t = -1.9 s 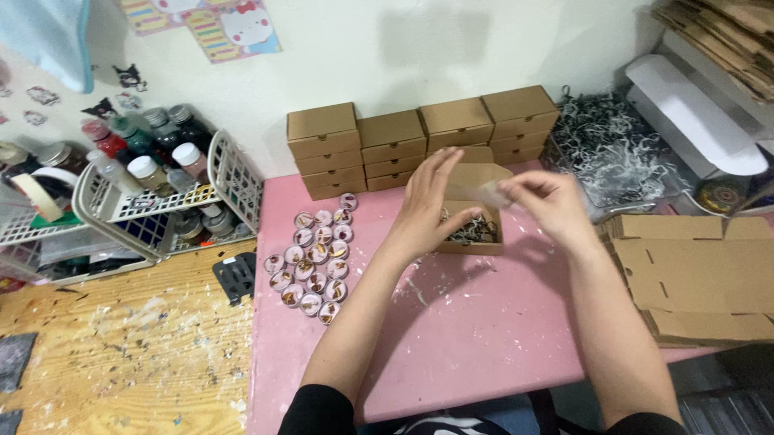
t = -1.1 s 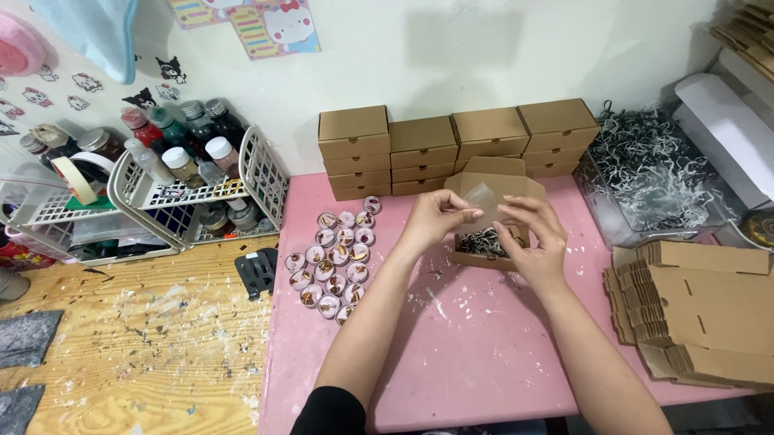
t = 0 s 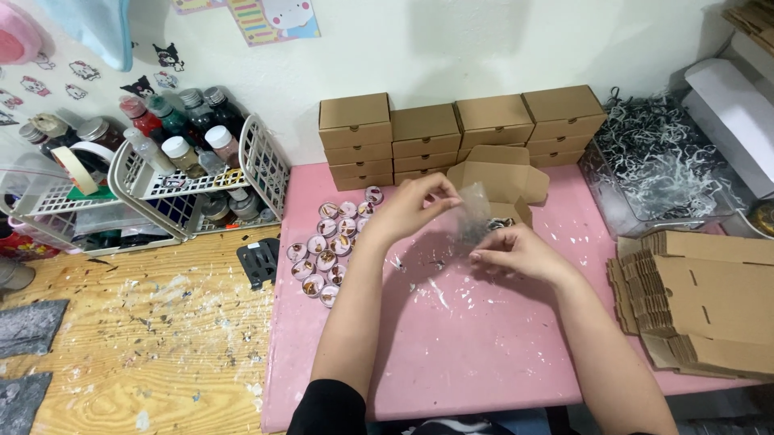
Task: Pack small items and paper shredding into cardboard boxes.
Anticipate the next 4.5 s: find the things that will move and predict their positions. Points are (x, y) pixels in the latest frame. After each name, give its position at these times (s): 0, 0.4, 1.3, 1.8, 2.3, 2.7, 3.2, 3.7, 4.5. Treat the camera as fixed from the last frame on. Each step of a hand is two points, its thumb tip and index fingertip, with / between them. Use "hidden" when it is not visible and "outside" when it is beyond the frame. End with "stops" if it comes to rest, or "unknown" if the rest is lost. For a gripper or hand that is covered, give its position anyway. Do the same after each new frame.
clear plastic bag: (472, 211) (433, 186) (383, 167) (393, 172) (474, 245) (498, 252) (500, 257) (498, 212) (507, 202)
pink tealight candle: hidden hidden (354, 280) (433, 236) (508, 199) (501, 211) (507, 230) (504, 222) (521, 203)
left hand: (459, 205)/(456, 200) (422, 180)/(417, 177) (381, 166)/(374, 164) (384, 171)/(379, 169) (460, 228)/(460, 228) (485, 242)/(488, 237) (494, 241)/(493, 234) (485, 201)/(484, 198) (476, 202)/(470, 178)
right hand: (479, 256)/(477, 257) (453, 257)/(447, 259) (362, 298)/(367, 263) (444, 250)/(438, 227) (522, 212)/(520, 188) (517, 217)/(513, 201) (508, 223)/(499, 221) (510, 230)/(505, 217) (534, 200)/(541, 185)

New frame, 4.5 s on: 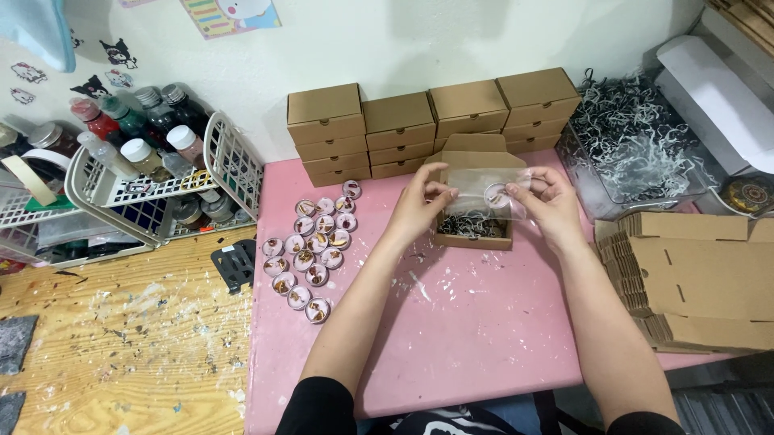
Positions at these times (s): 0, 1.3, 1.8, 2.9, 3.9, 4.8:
cardboard box: (474, 211) (475, 210) (472, 212) (462, 208) stops
clear plastic bag: (484, 193) (474, 217) (468, 215) (468, 215) hidden hidden
pink tealight candle: (497, 195) (475, 217) (475, 217) (475, 217) hidden hidden
left hand: (454, 193)/(447, 169) (464, 252)/(437, 177) (464, 256)/(436, 191) (457, 238)/(416, 192) (441, 214)/(425, 191) (436, 214)/(414, 191)
right hand: (513, 188)/(520, 173) (501, 197)/(512, 182) (507, 192)/(506, 188) (512, 191)/(498, 186) (479, 221)/(479, 193) (483, 208)/(496, 187)

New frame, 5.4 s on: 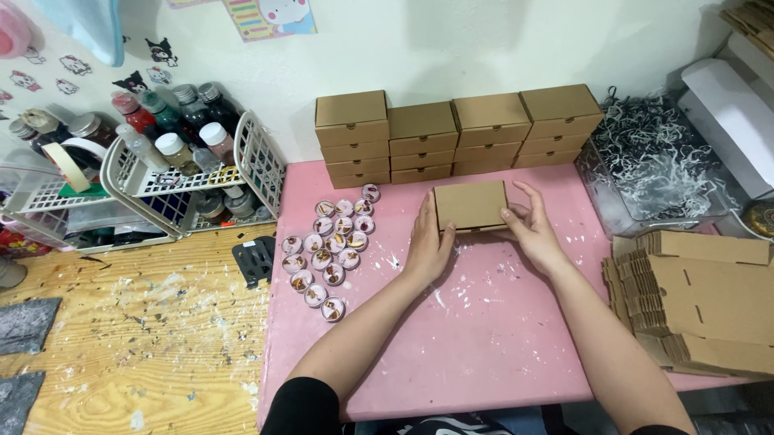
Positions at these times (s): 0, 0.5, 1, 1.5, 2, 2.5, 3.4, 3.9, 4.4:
cardboard box: (470, 207) (469, 163) (420, 111) (428, 105) stops
foldable cardboard box: (716, 298) (716, 298) (716, 298) (716, 298) outside outside (483, 236) (474, 243) (476, 247)
left hand: (452, 224)/(428, 191) (442, 192)/(418, 160) (362, 170)/(351, 121) (454, 209)/(459, 178) (624, 290)/(633, 266) (638, 293)/(639, 280) (442, 306)/(424, 212) (452, 284)/(446, 236) (452, 283)/(447, 231)
right hand: (504, 211)/(516, 183) (484, 196)/(504, 152) (432, 129)/(443, 108) (498, 175)/(514, 149) (645, 257)/(653, 272) (684, 253)/(692, 258) (466, 312)/(460, 298) (512, 249)/(504, 234) (495, 292)/(487, 220)

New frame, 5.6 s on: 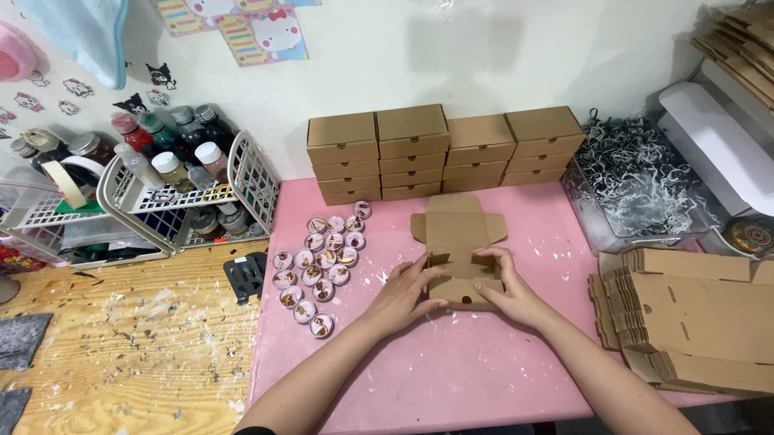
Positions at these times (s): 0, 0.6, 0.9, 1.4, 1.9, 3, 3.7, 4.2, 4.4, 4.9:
foldable cardboard box: (461, 260) (460, 258) (461, 259) (476, 261) (486, 241) (491, 213) stops
clear plastic bag: hidden hidden hidden hidden hidden (627, 208) (596, 189) hidden hidden hidden
left hand: (448, 305)/(446, 268) (444, 302)/(438, 295) (443, 300)/(437, 299) (450, 305)/(447, 291) (452, 292)/(451, 280) (540, 263)/(544, 232) (568, 247)/(561, 226) (544, 257)/(542, 230) (553, 256)/(552, 230) (572, 260)/(550, 247)
right hand: (477, 284)/(480, 255) (471, 308)/(493, 304) (468, 311)/(493, 308) (503, 251)/(506, 238) (525, 228)/(531, 209) (637, 203)/(651, 191) (629, 196)/(629, 195) (552, 256)/(554, 248) (615, 196)/(613, 186) (642, 194)/(641, 182)

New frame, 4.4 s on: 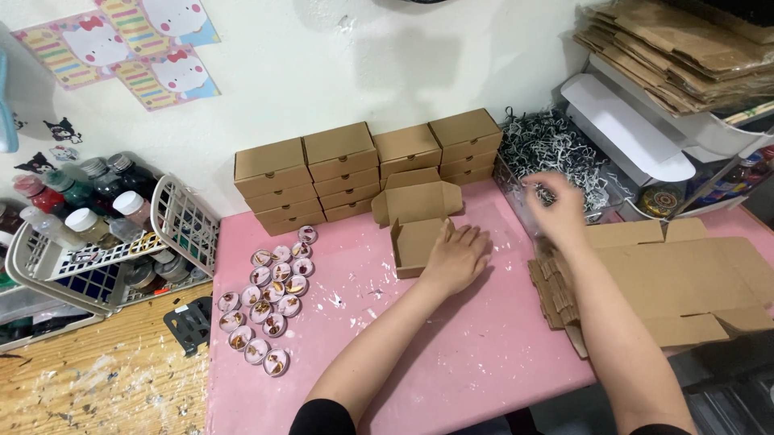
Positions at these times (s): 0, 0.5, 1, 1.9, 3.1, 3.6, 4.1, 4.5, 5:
bunch of shredded paper: hidden (560, 184) (544, 174) (501, 183) (435, 230) (429, 238) (427, 249) stops
left hand: (486, 256)/(482, 231) (503, 256)/(485, 247) (535, 193)/(540, 175) (477, 186)/(483, 179) (419, 231)/(419, 216) (418, 249)/(419, 235) (409, 235)/(403, 218) (397, 239)/(393, 219) (404, 234)/(405, 235)
right hand: (527, 191)/(523, 182) (553, 185)/(551, 174) (556, 185)/(570, 157) (559, 190)/(563, 180) (453, 245)/(450, 233) (449, 241)/(444, 226) (449, 247)/(450, 252) (437, 250)/(434, 246) (453, 230)/(438, 234)

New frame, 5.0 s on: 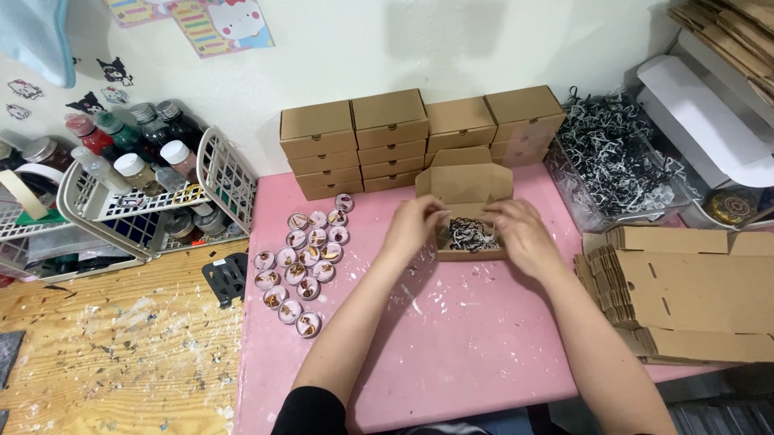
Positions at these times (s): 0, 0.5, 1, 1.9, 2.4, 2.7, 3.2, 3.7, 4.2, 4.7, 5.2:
clear plastic bag: (527, 141) (527, 141) (528, 146) (416, 204) (397, 261) (385, 262) (373, 280) (396, 291) (353, 203) (319, 192) (328, 191)
bunch of shredded paper: (468, 234) (473, 238) (473, 240) (421, 266) stops
pink tealight candle: (323, 271) (323, 271) (323, 271) (323, 271) (323, 271) (323, 271) (323, 271) (323, 271) (323, 271) (319, 279) (372, 271)
left hand: (442, 214)/(442, 215) (462, 244)/(445, 246) (444, 231)/(443, 222) (424, 219)/(400, 149) (385, 248)/(382, 237) (381, 242)/(379, 233) (382, 245)/(381, 235) (392, 255)/(393, 245) (341, 209)/(343, 208) (314, 192)/(310, 188) (325, 194)/(324, 193)
right hand: (500, 216)/(480, 217) (491, 229)/(492, 231) (534, 154)/(551, 108) (444, 216)/(446, 207) (410, 247)/(402, 242) (410, 248)/(392, 223) (411, 249)/(404, 243) (412, 249)/(406, 246) (391, 276)/(390, 271) (326, 296)/(337, 263) (385, 285)/(379, 258)

